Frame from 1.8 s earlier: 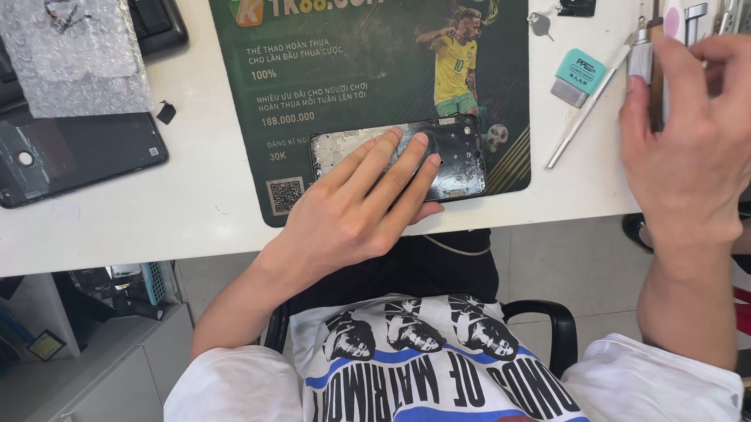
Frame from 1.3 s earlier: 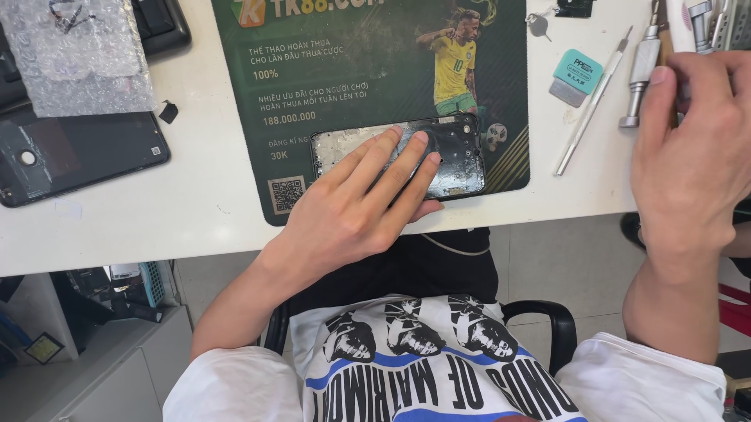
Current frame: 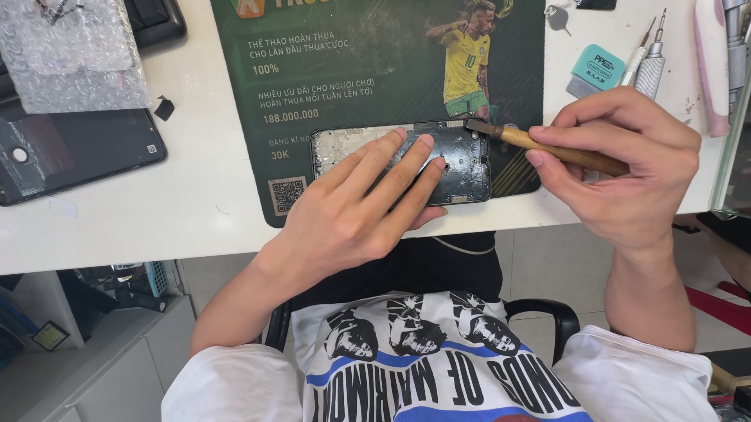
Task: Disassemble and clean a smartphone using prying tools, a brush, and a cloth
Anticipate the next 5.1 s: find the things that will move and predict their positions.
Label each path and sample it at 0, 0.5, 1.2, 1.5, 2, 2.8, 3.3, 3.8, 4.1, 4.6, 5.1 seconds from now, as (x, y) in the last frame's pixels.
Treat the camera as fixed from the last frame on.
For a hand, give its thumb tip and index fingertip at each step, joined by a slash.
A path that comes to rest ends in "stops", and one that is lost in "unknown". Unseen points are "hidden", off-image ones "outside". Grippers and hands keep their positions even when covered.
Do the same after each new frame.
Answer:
wooden-handled scraper tool: (547, 147) (554, 150) (557, 151) (565, 147) (589, 142) (573, 154) (566, 153) (563, 155) (559, 158) (542, 160) (544, 158)
right hand: (528, 138)/(542, 124) (535, 140)/(548, 124) (541, 141)/(556, 126) (550, 139)/(565, 121) (592, 137)/(588, 129) (544, 136)/(570, 140) (537, 135)/(556, 137) (534, 136)/(549, 136) (530, 140)/(546, 142) (518, 140)/(535, 139) (513, 143)/(529, 139)

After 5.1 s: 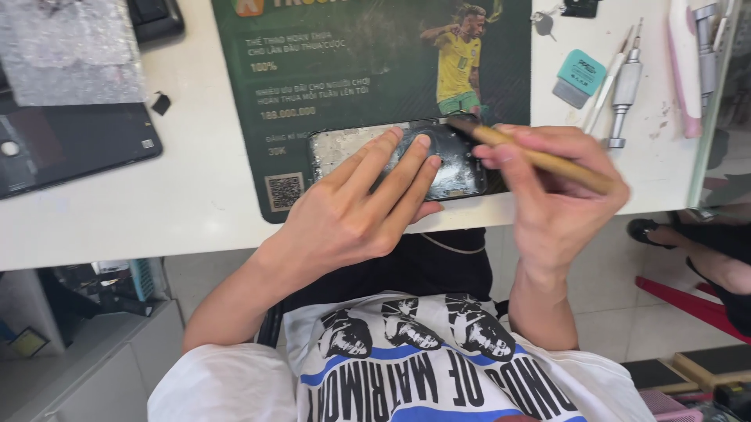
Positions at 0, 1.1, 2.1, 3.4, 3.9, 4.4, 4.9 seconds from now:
wooden-handled scraper tool: (530, 155) (519, 163) (495, 166) (491, 166) (479, 165) (499, 165) (468, 163)
right hand: (501, 140)/(515, 137) (486, 145)/(499, 143) (470, 149)/(482, 145) (464, 146)/(475, 149) (456, 146)/(470, 144) (468, 146)/(485, 143) (442, 148)/(460, 140)

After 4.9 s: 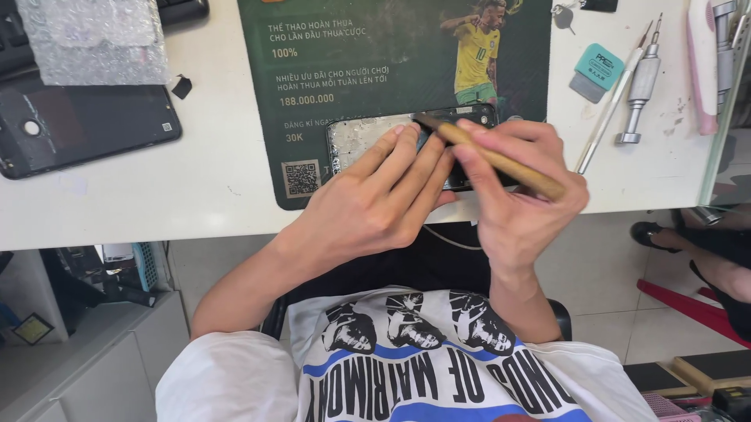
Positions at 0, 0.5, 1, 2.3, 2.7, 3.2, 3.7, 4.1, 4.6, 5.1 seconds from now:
wooden-handled scraper tool: (488, 155) (490, 160) (487, 162) (475, 160) (458, 163) (478, 162) (449, 157) (447, 158) (466, 152) (498, 147)
left hand: (461, 195)/(450, 147) (460, 193)/(450, 149) (458, 194)/(447, 153) (450, 192)/(439, 158) (431, 187)/(427, 171) (439, 196)/(443, 164) (425, 195)/(423, 183) (425, 194)/(423, 182) (438, 193)/(439, 166) (452, 195)/(445, 163)
right hand: (462, 140)/(481, 132) (464, 140)/(479, 132) (465, 140)/(478, 132) (447, 141)/(465, 127) (434, 149)/(450, 133) (445, 141)/(462, 128) (423, 143)/(440, 125) (422, 144)/(438, 126) (433, 137)/(450, 124) (478, 151)/(494, 137)

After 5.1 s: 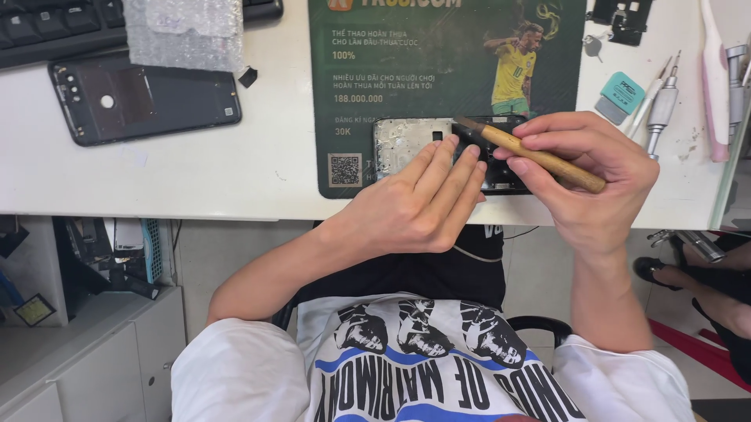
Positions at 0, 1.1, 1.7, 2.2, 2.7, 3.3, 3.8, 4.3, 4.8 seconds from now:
wooden-handled scraper tool: (529, 152) (506, 146) (493, 148) (478, 149) (469, 151) (461, 152) (459, 151) (480, 140) (467, 141)
left hand: (484, 192)/(479, 162) (482, 194)/(480, 164) (469, 190)/(475, 165) (462, 194)/(466, 174) (457, 195)/(459, 179) (457, 195)/(457, 183) (461, 193)/(459, 182) (458, 199)/(472, 171) (462, 190)/(471, 167)
right hand: (510, 155)/(526, 142) (496, 141)/(502, 138) (487, 152)/(476, 134) (477, 158)/(464, 135) (470, 162)/(457, 135) (463, 163)/(449, 134) (461, 157)/(447, 134) (478, 154)/(464, 129) (469, 152)/(458, 123)

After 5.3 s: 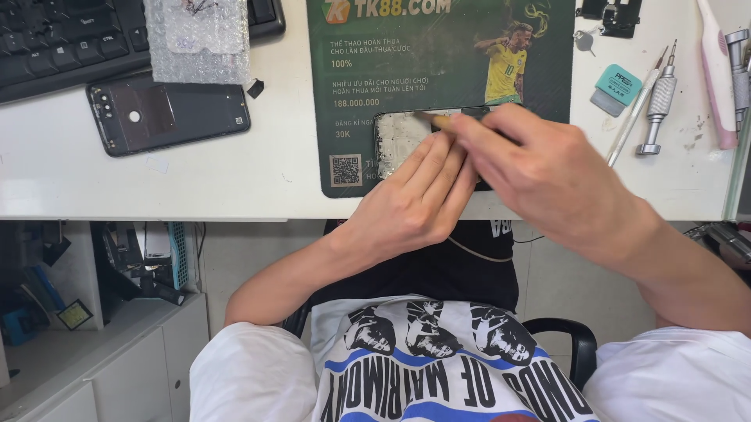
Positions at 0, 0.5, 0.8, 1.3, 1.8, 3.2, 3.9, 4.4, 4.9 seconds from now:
wooden-handled scraper tool: (469, 130) (495, 130) (451, 133) (461, 132) (444, 132) (445, 133) (477, 135) (477, 135) (500, 131)
right hand: (471, 140)/(454, 117) (491, 142)/(472, 117) (457, 138)/(434, 121) (466, 140)/(445, 119) (455, 139)/(430, 121) (452, 131)/(425, 120) (479, 142)/(459, 121) (478, 143)/(456, 120) (496, 140)/(478, 118)

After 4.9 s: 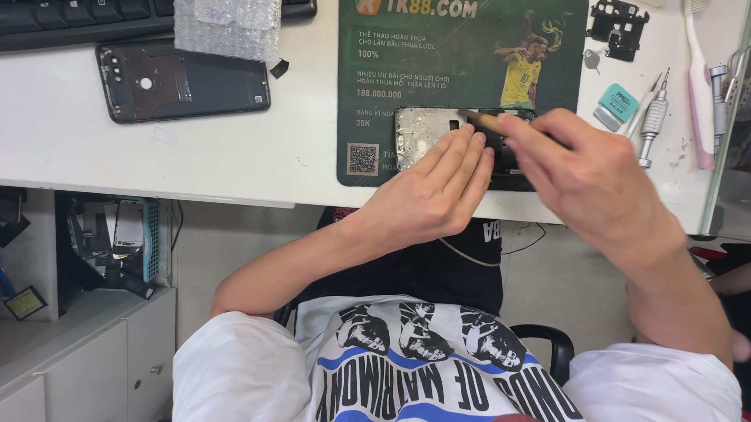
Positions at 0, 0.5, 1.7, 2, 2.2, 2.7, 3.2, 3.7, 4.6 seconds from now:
wooden-handled scraper tool: (519, 132) (522, 131) (505, 133) (538, 131) (507, 133) (553, 132) (543, 132) (541, 132) (570, 133)
right hand: (514, 142)/(499, 119) (520, 136)/(506, 116) (504, 137)/(491, 116) (536, 137)/(524, 119) (508, 139)/(494, 117) (554, 136)/(543, 121) (538, 138)/(526, 119) (538, 137)/(529, 119) (568, 137)/(561, 119)

